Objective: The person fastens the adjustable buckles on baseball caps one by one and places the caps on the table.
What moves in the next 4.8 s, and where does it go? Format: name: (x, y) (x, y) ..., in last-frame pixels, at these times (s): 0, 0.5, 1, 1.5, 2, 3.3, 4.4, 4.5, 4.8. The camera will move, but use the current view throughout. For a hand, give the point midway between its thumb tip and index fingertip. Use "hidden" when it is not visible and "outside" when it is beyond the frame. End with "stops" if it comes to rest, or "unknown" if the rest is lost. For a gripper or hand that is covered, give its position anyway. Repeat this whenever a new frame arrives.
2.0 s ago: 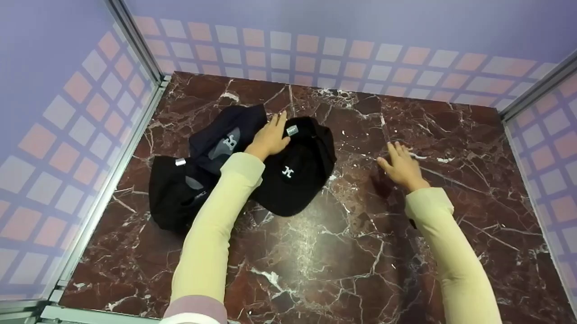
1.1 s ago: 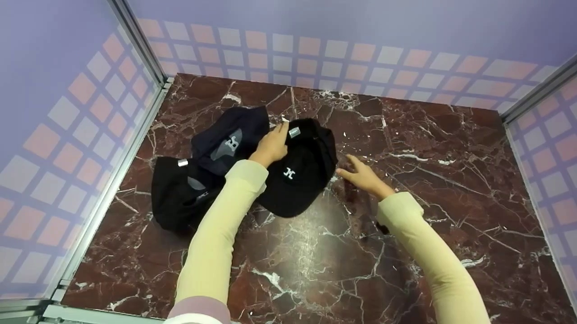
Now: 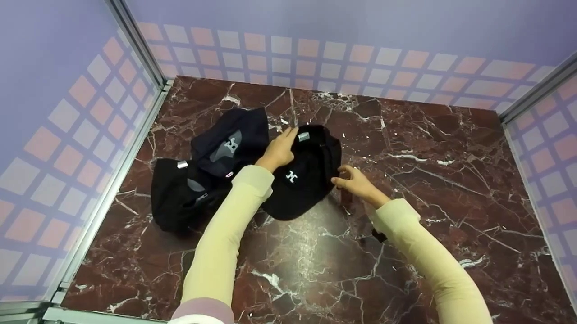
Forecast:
black baseball cap with white logo: (301, 173) (308, 179) (308, 178) (307, 179) (310, 183) (311, 186) (318, 187) stops
left hand: (290, 136) (302, 142) (293, 142) (278, 154) (282, 154) (280, 158) (298, 162) (297, 161) (286, 175)
right hand: (331, 172) (335, 183) (348, 172) (341, 162) (345, 180) (337, 150) (357, 175) (358, 175) (355, 169)

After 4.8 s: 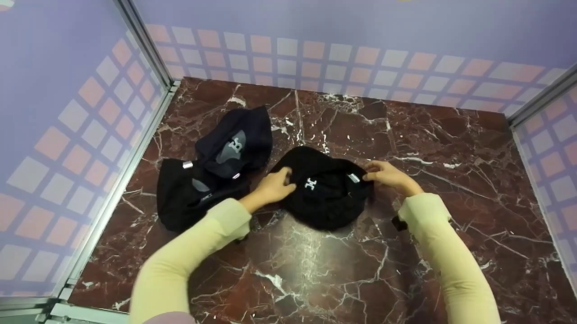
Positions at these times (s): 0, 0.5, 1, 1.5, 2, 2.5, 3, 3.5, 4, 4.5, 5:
black baseball cap with white logo: (323, 188) (322, 185) (326, 181) (328, 176) (331, 173) stops
left hand: (291, 176) (281, 198) (286, 185) (288, 171) (290, 157) (298, 155) (296, 151) (296, 153) (316, 177) (308, 180) (305, 174)
right hand: (360, 171) (355, 163) (360, 164) (359, 167) (360, 168) (361, 173) (368, 180) (359, 163) (344, 192) (350, 197) (353, 196)

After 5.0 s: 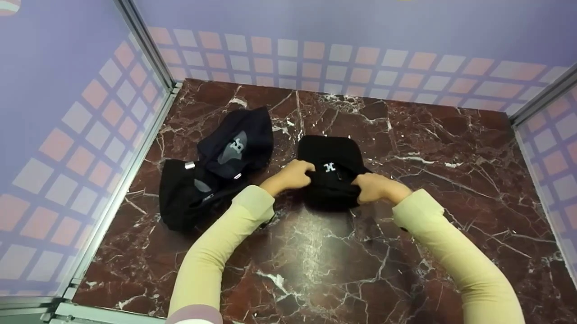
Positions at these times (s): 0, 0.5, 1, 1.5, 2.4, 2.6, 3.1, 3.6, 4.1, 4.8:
black baseball cap with white logo: (332, 172) (336, 174) (338, 174) (335, 176) (334, 179) stops
left hand: (306, 174) (303, 167) (300, 167) (311, 179) (317, 177) (319, 176) (317, 169) (316, 166) (314, 172) (320, 184)
right hand: (354, 195) (356, 189) (363, 180) (350, 178) unknown

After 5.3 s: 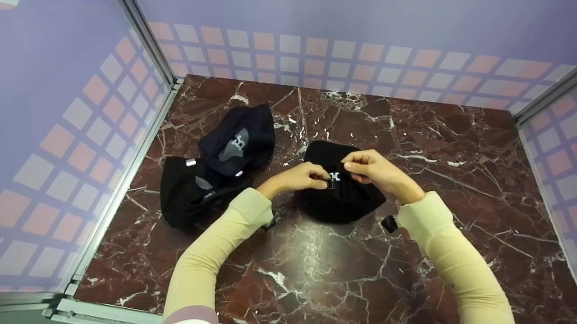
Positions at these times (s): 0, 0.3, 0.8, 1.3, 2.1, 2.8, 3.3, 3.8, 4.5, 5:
right hand: (339, 163) (337, 172) (339, 178) (335, 180) (330, 176) (341, 184) stops

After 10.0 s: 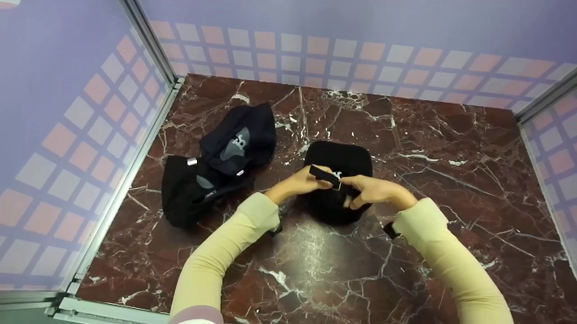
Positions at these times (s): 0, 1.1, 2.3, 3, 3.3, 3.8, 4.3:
right hand: (339, 195) (339, 180) (332, 175) (336, 182) stops

